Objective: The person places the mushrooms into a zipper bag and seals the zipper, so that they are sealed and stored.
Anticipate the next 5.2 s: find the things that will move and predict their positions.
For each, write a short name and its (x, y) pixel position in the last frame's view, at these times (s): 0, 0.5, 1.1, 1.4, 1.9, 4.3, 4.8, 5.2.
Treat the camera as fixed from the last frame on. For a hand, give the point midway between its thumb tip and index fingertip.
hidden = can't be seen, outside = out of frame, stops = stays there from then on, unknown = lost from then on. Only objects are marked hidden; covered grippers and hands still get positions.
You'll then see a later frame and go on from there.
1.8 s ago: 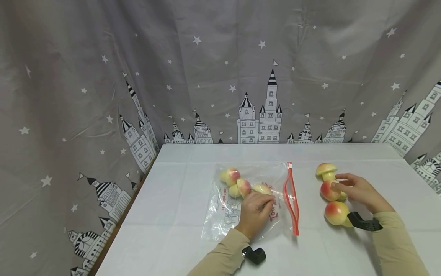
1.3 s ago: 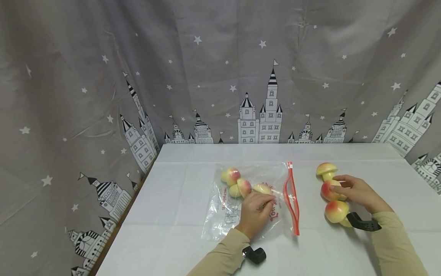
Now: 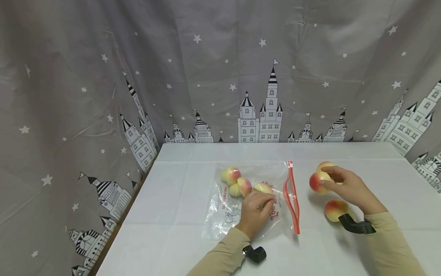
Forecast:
yellow toy mushroom with red cap: (321, 182) (301, 192) (287, 201) (281, 202) (280, 205) hidden hidden hidden
right hand: (310, 175) (289, 186) (277, 196) (274, 200) (277, 194) unknown

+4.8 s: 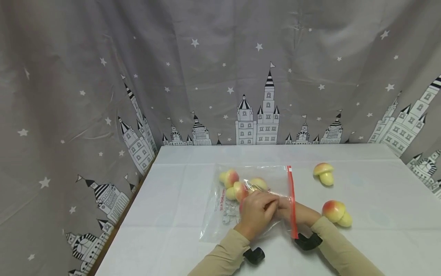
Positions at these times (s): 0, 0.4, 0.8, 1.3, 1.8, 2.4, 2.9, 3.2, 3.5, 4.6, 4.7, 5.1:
yellow toy mushroom with red cap: (336, 213) (336, 213) (336, 213) (336, 213) (336, 213) (336, 213) (336, 213) (336, 213) (336, 213) (328, 206) (326, 204) (313, 197)

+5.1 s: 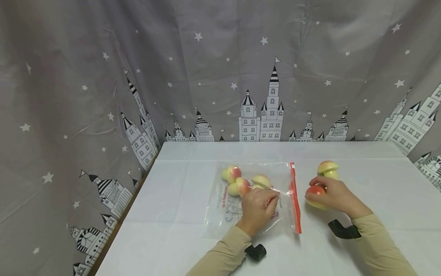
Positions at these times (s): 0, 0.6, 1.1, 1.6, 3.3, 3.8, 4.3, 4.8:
yellow toy mushroom with red cap: (318, 197) (295, 199) (286, 200) (282, 204) hidden hidden hidden hidden
right hand: (299, 191) (280, 195) (269, 198) (272, 201) unknown

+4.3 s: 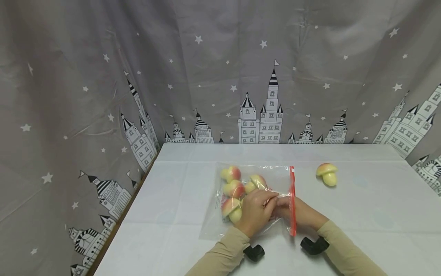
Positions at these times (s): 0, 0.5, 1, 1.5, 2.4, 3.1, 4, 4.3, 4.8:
yellow toy mushroom with red cap: (327, 174) (327, 174) (327, 174) (327, 174) (327, 173) (328, 170) (311, 180) (305, 187) (298, 195)

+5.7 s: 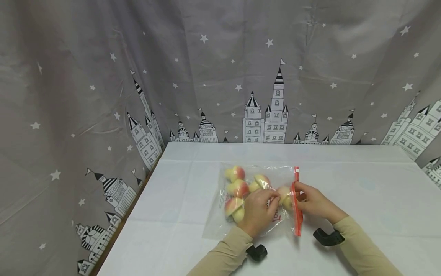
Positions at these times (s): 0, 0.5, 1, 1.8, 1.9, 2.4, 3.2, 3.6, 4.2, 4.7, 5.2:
yellow toy mushroom with red cap: (286, 198) (284, 198) (282, 200) (277, 201) (277, 201) hidden hidden hidden hidden (267, 210) (267, 210)
left hand: (271, 196) (271, 196) (272, 196) (272, 196) (272, 197) (276, 196) (277, 197) (278, 196) (281, 195) (285, 175) (284, 176)
right hand: (281, 199) (276, 197) (277, 199) (275, 199) stops

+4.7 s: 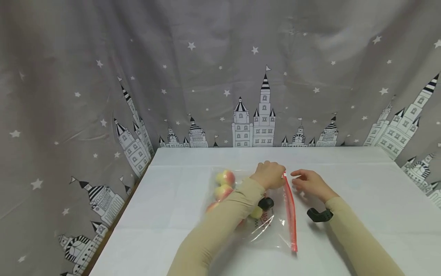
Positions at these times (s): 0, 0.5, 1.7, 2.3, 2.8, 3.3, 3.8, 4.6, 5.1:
right hand: (282, 178) (278, 175) (274, 176) (275, 179) (277, 191) (281, 214) (285, 238) (290, 246) unknown

